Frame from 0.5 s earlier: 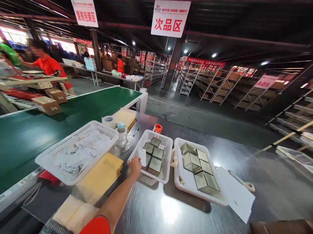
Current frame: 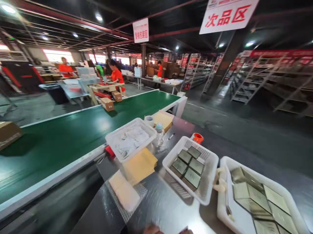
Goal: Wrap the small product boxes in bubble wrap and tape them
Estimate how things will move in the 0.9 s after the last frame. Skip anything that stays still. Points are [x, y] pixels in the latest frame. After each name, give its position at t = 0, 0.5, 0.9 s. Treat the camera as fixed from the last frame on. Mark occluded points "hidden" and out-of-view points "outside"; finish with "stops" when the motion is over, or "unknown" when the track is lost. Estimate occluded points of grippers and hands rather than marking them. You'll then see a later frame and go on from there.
small white printed paper slip: [158, 185] [127, 218] [150, 219]

